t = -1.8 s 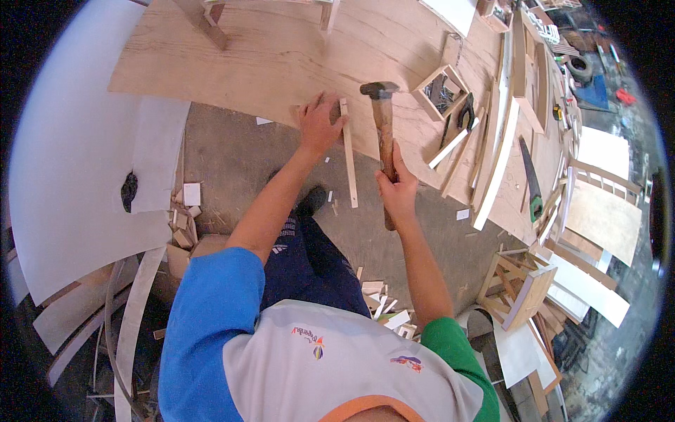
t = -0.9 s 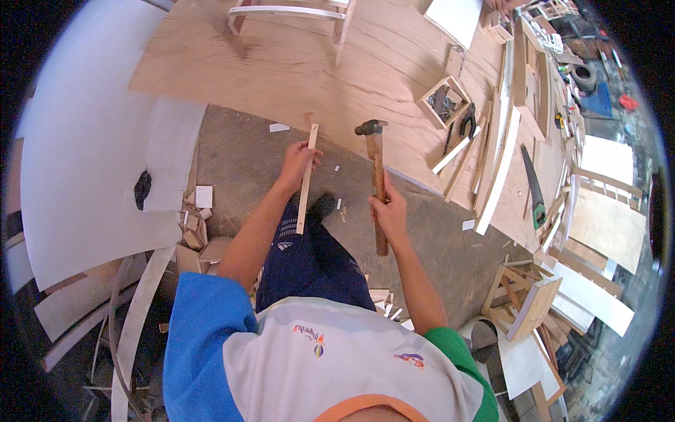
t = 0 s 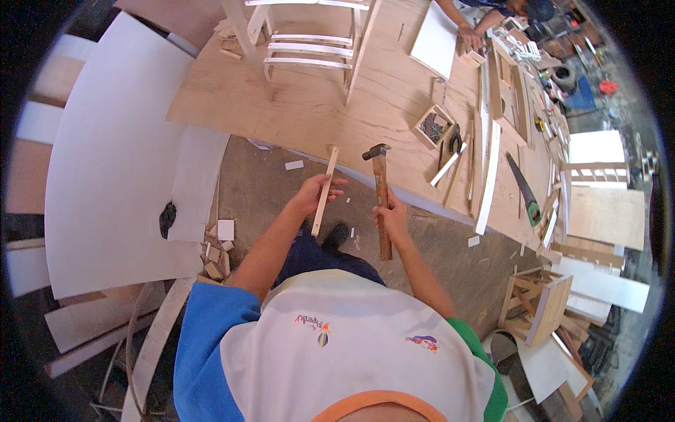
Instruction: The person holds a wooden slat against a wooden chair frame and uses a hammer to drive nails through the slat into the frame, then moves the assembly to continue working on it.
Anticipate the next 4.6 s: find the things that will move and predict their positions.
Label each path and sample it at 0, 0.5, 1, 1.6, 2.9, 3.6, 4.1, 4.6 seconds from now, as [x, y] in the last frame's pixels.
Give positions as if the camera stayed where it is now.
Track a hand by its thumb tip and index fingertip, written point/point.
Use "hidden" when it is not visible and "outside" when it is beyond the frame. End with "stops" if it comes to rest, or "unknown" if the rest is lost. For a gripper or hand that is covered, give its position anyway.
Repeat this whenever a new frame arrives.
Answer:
wooden-handled claw hammer: [381, 193] [378, 192] [368, 189] [351, 185] [350, 167] [350, 170] [350, 162] [355, 167]
left hand: [330, 176]/[337, 176] [333, 196]/[333, 172] [323, 193]/[322, 182] [323, 190]/[327, 195] [331, 177]/[333, 182] stops
right hand: [376, 211]/[386, 184] [370, 208]/[383, 184] [359, 206]/[374, 183] [349, 202]/[360, 177] [348, 187]/[358, 161] [349, 187]/[355, 164] [348, 181]/[358, 155] [352, 188]/[361, 162]

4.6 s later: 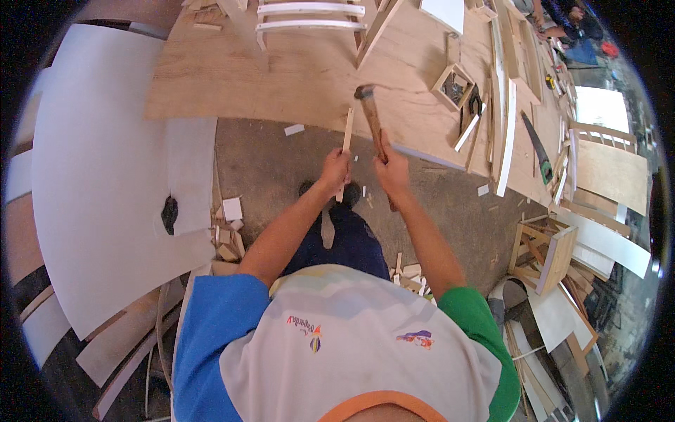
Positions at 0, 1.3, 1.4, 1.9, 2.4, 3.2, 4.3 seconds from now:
wooden-handled claw hammer: [378, 137] [390, 144] [393, 145] [384, 167] [373, 169] [368, 160] [373, 152]
narrow wooden slat: [345, 154] [334, 160] [329, 161] [326, 173] [328, 169] [333, 171] [335, 171]
left hand: [347, 150]/[350, 154] [331, 151]/[342, 156] [324, 155]/[335, 161] [326, 171]/[331, 176] [330, 168]/[331, 171] [335, 169]/[336, 172] [336, 170]/[337, 172]
right hand: [377, 160]/[385, 131] [383, 166]/[397, 137] [385, 166]/[400, 139] [379, 186]/[390, 158] [369, 188]/[380, 160] [369, 181]/[376, 152] [372, 178]/[378, 147]

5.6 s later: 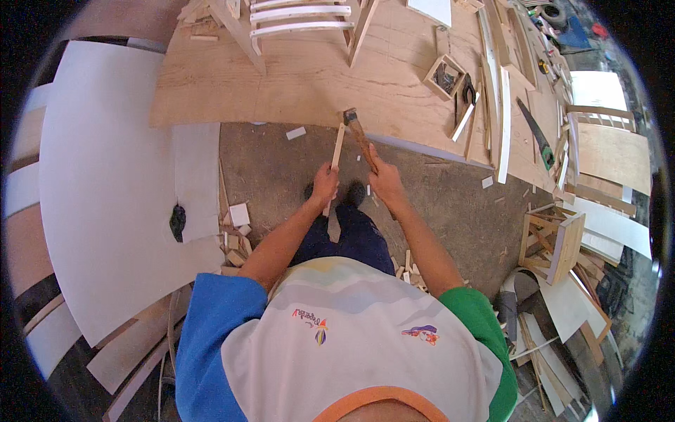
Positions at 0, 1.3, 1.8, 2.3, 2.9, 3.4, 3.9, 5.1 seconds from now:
wooden-handled claw hammer: [367, 154] [383, 115] [383, 104] [386, 91] stops
narrow wooden slat: [334, 169] [308, 58] [300, 37] [307, 27] [302, 20] [297, 21] [323, 23] outside
left hand: [336, 168]/[338, 173] [301, 67]/[317, 69] [288, 39]/[303, 57] [288, 27]/[285, 53] [283, 26]/[277, 48] [288, 34]/[297, 40] [344, 26]/[342, 17] [209, 19]/[215, 26]
right hand: [373, 173]/[374, 144] [380, 132]/[384, 127] [387, 120]/[391, 113] [352, 3]/outside [347, 0]/outside [324, 43]/[332, 19] [364, 69]/[366, 50] outside

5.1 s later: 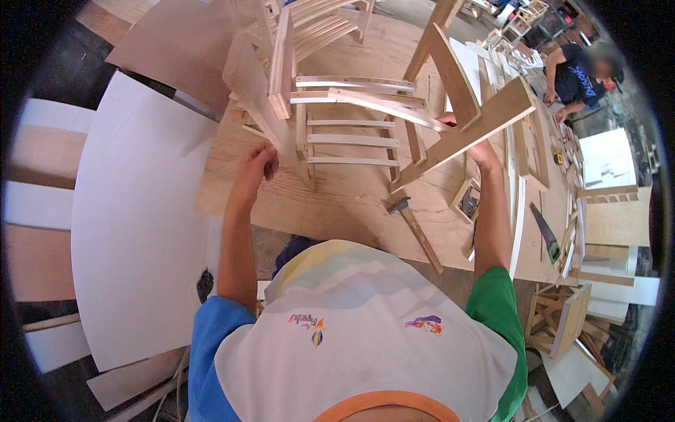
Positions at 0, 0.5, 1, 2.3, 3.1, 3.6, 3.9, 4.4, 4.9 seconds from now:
narrow wooden slat: [390, 108] [360, 108] [356, 108] [354, 107] [355, 108] [356, 111] stops
left hand: [273, 150]/[277, 157] [288, 108]/[285, 101] [287, 105]/[283, 100] [283, 104]/[284, 98] [286, 107]/[284, 101] [286, 109]/[283, 104] stops
right hand: [441, 132]/[437, 121] [409, 120]/[403, 108] [414, 118]/[411, 104] [419, 119]/[418, 110] [417, 120]/[416, 113] stops

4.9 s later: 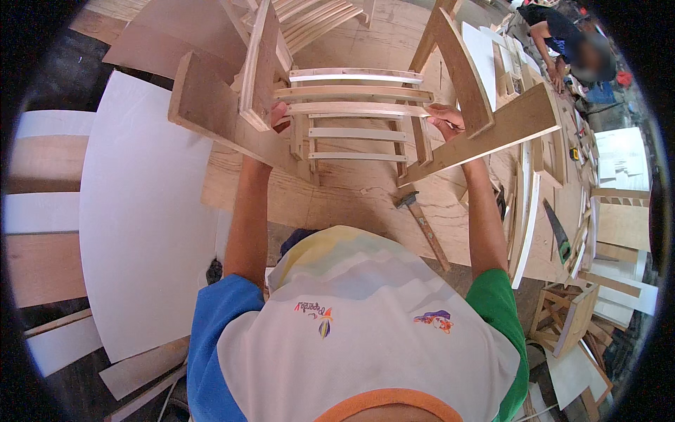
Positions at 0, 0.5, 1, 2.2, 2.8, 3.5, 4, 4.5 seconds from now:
left hand: [281, 105]/[282, 103] [283, 104]/[280, 98] [285, 106]/[287, 106] [288, 102]/[293, 102] stops
right hand: [429, 119]/[426, 111] [429, 120]/[427, 109] [429, 120]/[426, 111] [430, 121]/[428, 114] [431, 121]/[428, 115] [430, 121]/[428, 112] [427, 121]/[426, 111] [431, 209]/[439, 201]

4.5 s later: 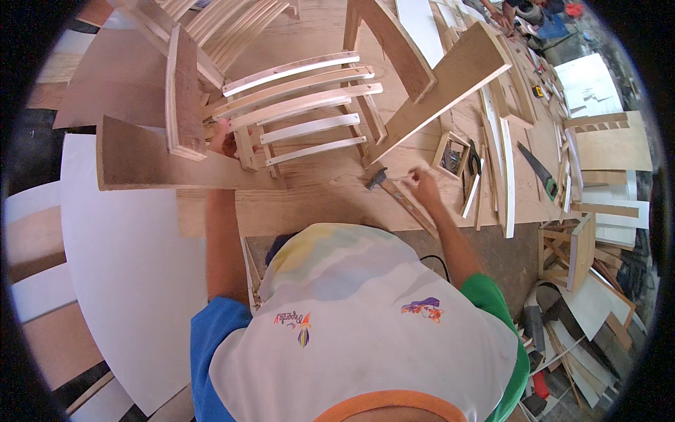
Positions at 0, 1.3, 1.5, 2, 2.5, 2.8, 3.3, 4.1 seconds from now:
wooden-handled claw hammer: [405, 203] [459, 121] [444, 111] [435, 93] [438, 96] [436, 96] [436, 96] [444, 88]
narrow wooden slat: [307, 102] [302, 102] [303, 106] [295, 105] stops
left hand: [220, 120]/[238, 120] [344, 94]/[342, 87] [347, 95]/[344, 92] [343, 95]/[339, 93] [343, 96]/[343, 91] [345, 97]/[339, 89] [328, 102]/[316, 101] [328, 103]/[317, 100]
right hand: [405, 181]/[411, 172] [458, 147]/[461, 116] [452, 139]/[451, 110] [450, 121]/[448, 112] [451, 117]/[448, 107] [451, 120]/[448, 109] [452, 122]/[450, 109] [459, 117]/[455, 102]

